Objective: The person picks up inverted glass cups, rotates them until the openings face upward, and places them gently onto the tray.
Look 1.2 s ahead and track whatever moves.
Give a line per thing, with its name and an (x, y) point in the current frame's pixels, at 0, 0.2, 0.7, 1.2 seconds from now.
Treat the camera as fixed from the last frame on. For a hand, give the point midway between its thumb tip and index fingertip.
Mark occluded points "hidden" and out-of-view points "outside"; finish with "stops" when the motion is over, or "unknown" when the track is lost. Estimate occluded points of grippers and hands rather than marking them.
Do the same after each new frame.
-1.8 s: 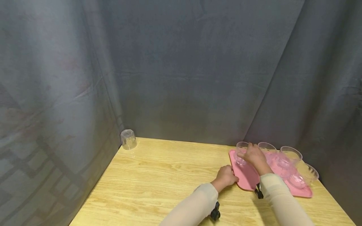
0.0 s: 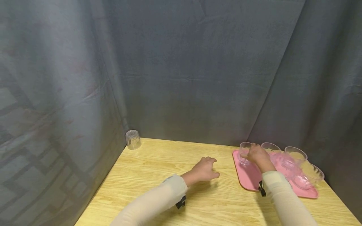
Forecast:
left hand: (220, 169) (217, 167) (207, 162) (197, 158)

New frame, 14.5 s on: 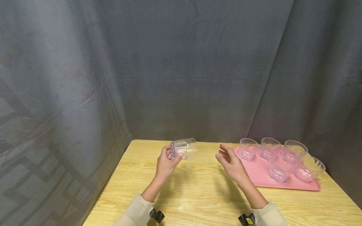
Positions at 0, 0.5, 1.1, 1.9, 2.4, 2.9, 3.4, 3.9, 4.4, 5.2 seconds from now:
clear glass cup: hidden (188, 151) (193, 154) (199, 155) (203, 156) (208, 156) (211, 156) (217, 156) (224, 156) (236, 157)

